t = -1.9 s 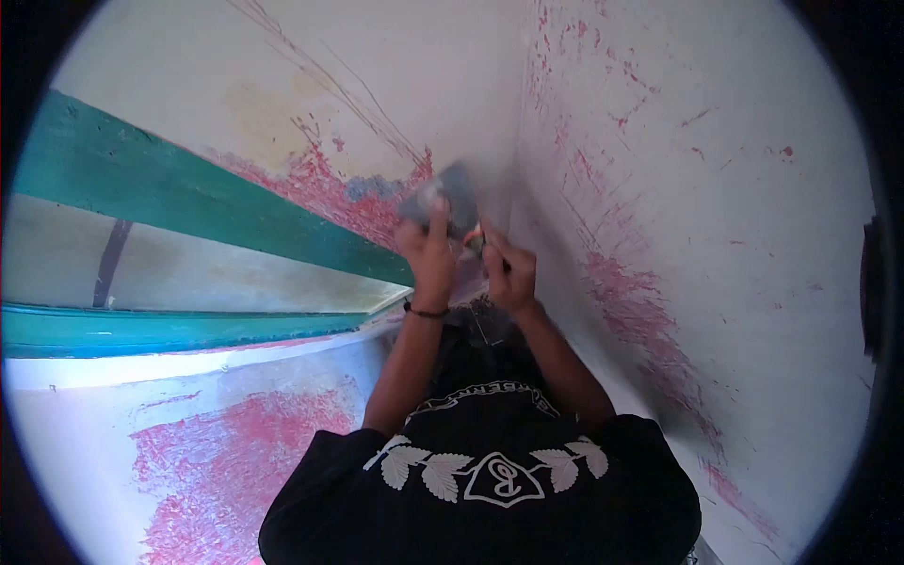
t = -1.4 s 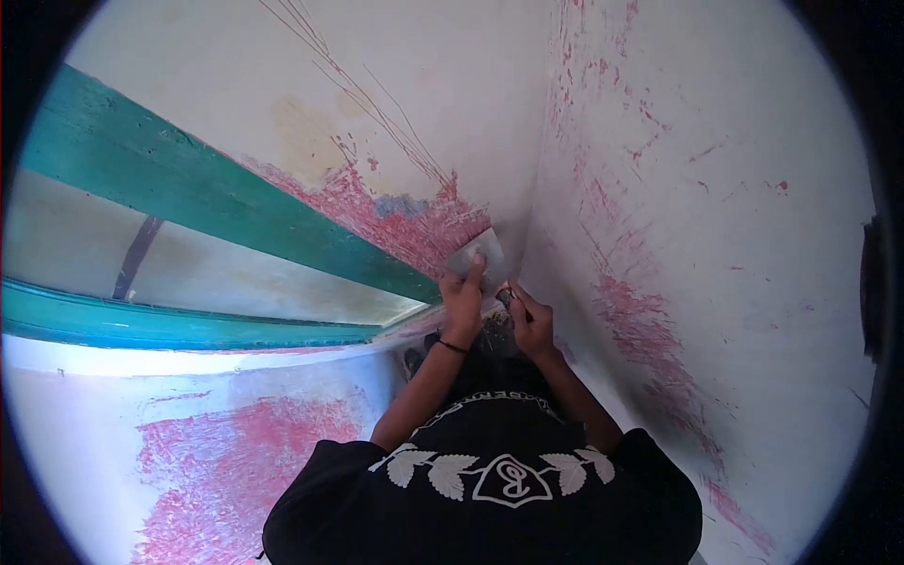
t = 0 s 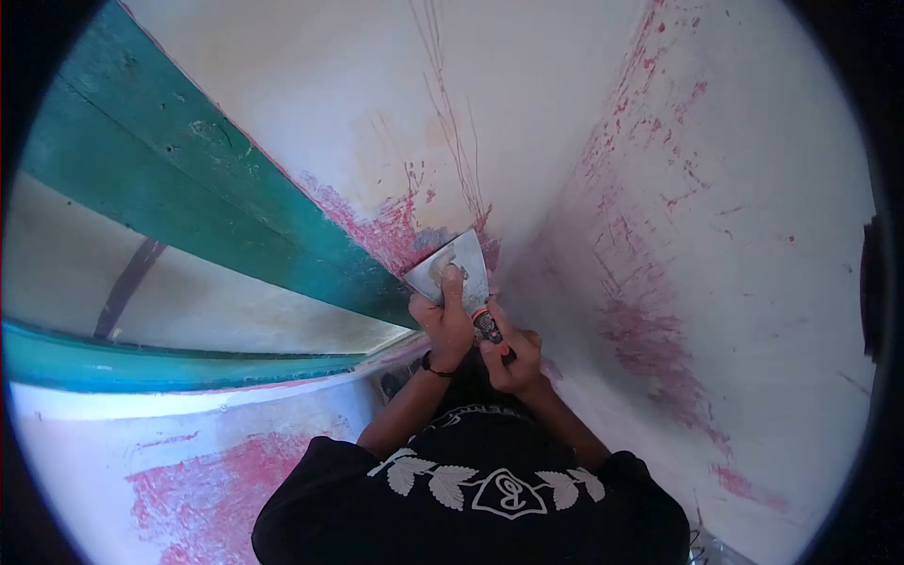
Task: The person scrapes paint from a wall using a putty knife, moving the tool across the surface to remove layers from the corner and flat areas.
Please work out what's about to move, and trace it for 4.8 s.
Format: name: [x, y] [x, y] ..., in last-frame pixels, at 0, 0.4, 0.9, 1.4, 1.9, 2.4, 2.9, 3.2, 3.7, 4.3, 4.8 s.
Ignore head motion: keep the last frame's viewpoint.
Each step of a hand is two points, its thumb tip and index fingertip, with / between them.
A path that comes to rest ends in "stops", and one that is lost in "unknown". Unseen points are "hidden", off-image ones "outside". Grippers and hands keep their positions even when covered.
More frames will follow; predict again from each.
left hand: [452, 267]/[471, 268] [448, 265]/[466, 264] [445, 263]/[466, 262] [442, 272]/[459, 270] [441, 265]/[455, 262] [457, 275]/[467, 264] [446, 259]/[455, 250] [456, 271]/[468, 264] [453, 268]/[468, 259] [452, 272]/[467, 267] [453, 262]/[467, 254]

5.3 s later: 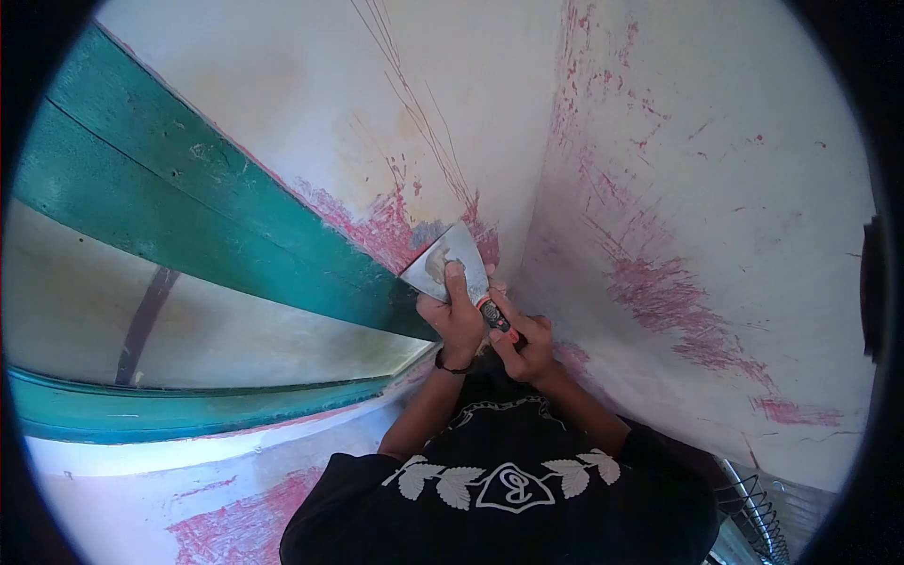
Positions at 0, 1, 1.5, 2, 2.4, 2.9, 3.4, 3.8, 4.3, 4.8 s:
metal putty knife with orange and black handle: [459, 275] [459, 279] [461, 255] [459, 281] [455, 282] [457, 279] [455, 280] [449, 282] [458, 279] [461, 270]
left hand: [454, 264]/[466, 259] [455, 265]/[465, 257] [450, 243]/[459, 235] [454, 268]/[466, 263] [443, 267]/[455, 262] [454, 265]/[463, 259] [449, 268]/[465, 265] [446, 267]/[467, 270] [452, 266]/[467, 263] [451, 257]/[465, 255]
right hand: [497, 334]/[495, 296] [493, 339]/[489, 301] [495, 321]/[497, 276] [494, 336]/[493, 294] [492, 340]/[491, 299] [491, 337]/[491, 296] [492, 336]/[488, 298] [488, 343]/[487, 303] [494, 333]/[491, 295] [497, 326]/[496, 286]

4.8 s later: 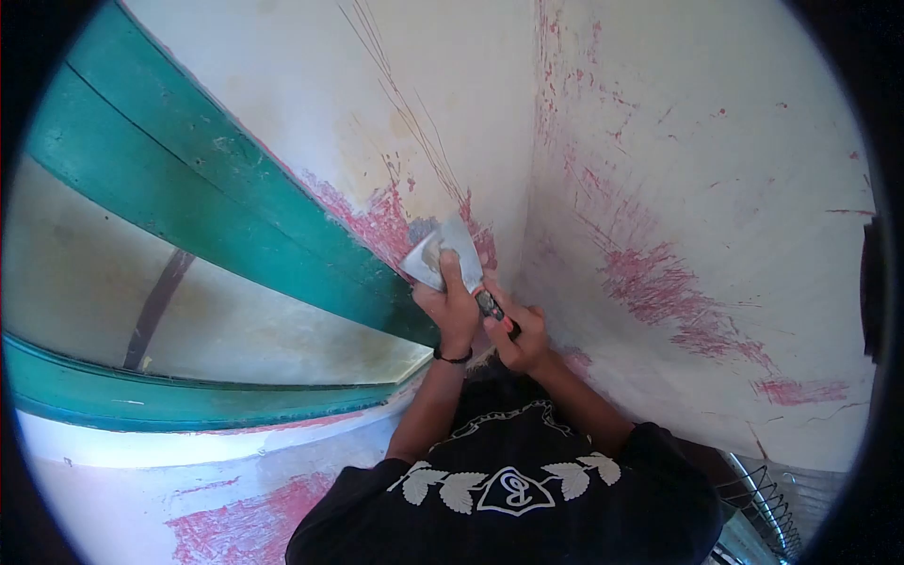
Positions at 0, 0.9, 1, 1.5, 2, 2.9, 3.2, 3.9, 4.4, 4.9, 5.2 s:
metal putty knife with orange and black handle: [456, 266] [458, 233] [456, 245] [455, 256] [437, 246] [428, 262] [426, 264] [425, 262] [427, 262] [425, 259] [434, 260]
left hand: [447, 253]/[460, 252] [449, 222]/[465, 219] [449, 232]/[466, 229] [443, 239]/[463, 236] [423, 238]/[446, 234] [416, 247]/[432, 236] [415, 247]/[433, 232] [412, 246]/[429, 232] [416, 249]/[433, 238] stops
right hand: [493, 318]/[490, 280] [495, 299]/[493, 258] [496, 300]/[494, 260] [498, 310]/[494, 270] [489, 298]/[481, 254] [478, 324]/[473, 282] [478, 335]/[472, 287] [481, 329]/[475, 280] [485, 327]/[475, 283] [480, 327]/[469, 282] [495, 321]/[479, 279]

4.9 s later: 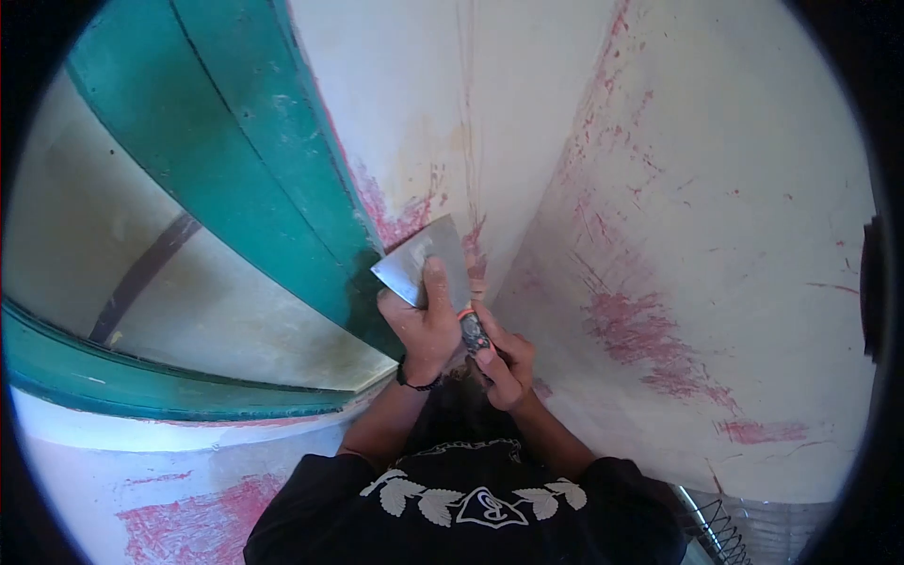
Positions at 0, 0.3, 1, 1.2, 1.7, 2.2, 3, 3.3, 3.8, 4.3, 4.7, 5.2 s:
metal putty knife with orange and black handle: [436, 275] [445, 278] [446, 233] [443, 283] [443, 280] [444, 249] [445, 282] [446, 282] [443, 287] [447, 286] [448, 258] [449, 289]
left hand: [434, 262]/[442, 255] [438, 262]/[445, 252] [452, 215]/[463, 218] [439, 265]/[455, 262] [437, 265]/[453, 261] [440, 235]/[455, 235] [442, 268]/[457, 265] [443, 268]/[457, 265] [444, 269]/[458, 267] [445, 268]/[461, 266] [446, 241]/[455, 243] [446, 274]/[460, 272]
right hand: [480, 350]/[474, 305] [495, 345]/[483, 303] [492, 315]/[486, 273] [492, 343]/[483, 305] [487, 347]/[478, 310] [491, 328]/[483, 287] [492, 348]/[483, 310] [490, 346]/[481, 310] [488, 349]/[481, 314] [492, 343]/[483, 307] [489, 322]/[486, 281] [491, 346]/[482, 312]

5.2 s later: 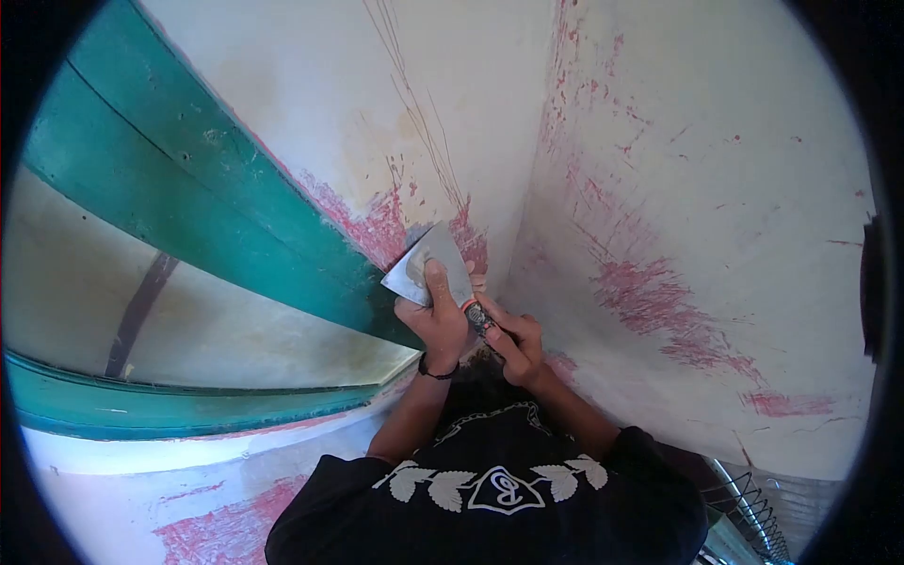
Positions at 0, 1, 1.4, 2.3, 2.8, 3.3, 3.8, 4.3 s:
metal putty knife with orange and black handle: [441, 277] [441, 260] [431, 244] [437, 257] [444, 273] [447, 266] [432, 233] [440, 263]
left hand: [435, 263]/[451, 259] [430, 245]/[453, 243] [422, 232]/[442, 225] [428, 244]/[448, 239] [437, 262]/[453, 259] [439, 251]/[457, 248] [423, 220]/[440, 217] [431, 250]/[449, 248]
right hand: [492, 331]/[479, 296] [496, 316]/[483, 278] [491, 305]/[477, 268] [494, 313]/[481, 272] [501, 325]/[485, 291] [505, 321]/[488, 287] [495, 298]/[480, 257] [497, 320]/[481, 284]

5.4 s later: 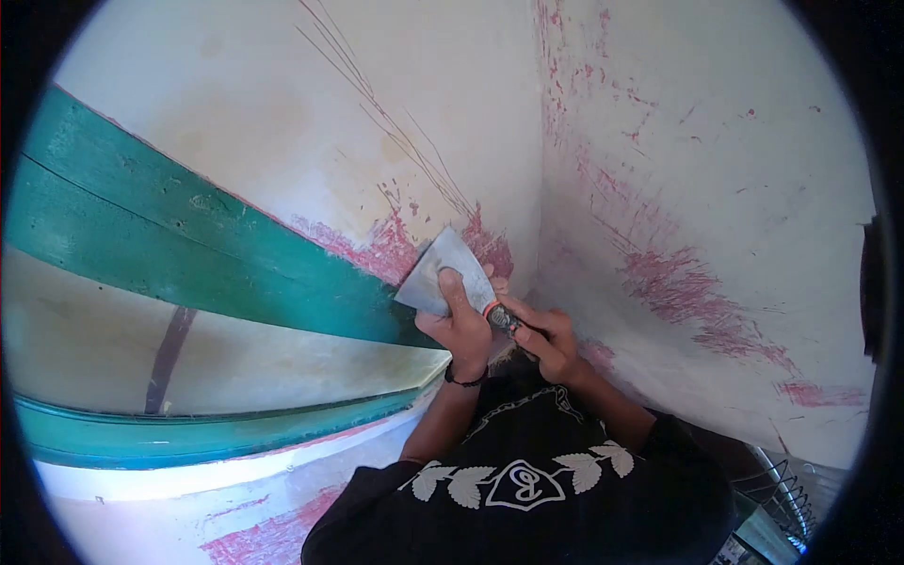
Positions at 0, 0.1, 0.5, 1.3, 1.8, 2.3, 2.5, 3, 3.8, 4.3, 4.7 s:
metal putty knife with orange and black handle: [458, 282] [455, 280] [460, 285] [454, 262] [461, 284] [452, 271] [452, 266] [455, 288] [459, 278] stops
left hand: [444, 265]/[470, 262] [446, 266]/[469, 264] [448, 271]/[471, 266] [443, 250]/[465, 245] [451, 270]/[464, 263] [438, 256]/[448, 251] [442, 258]/[448, 252] [447, 274]/[466, 268] [448, 264]/[468, 258] stops

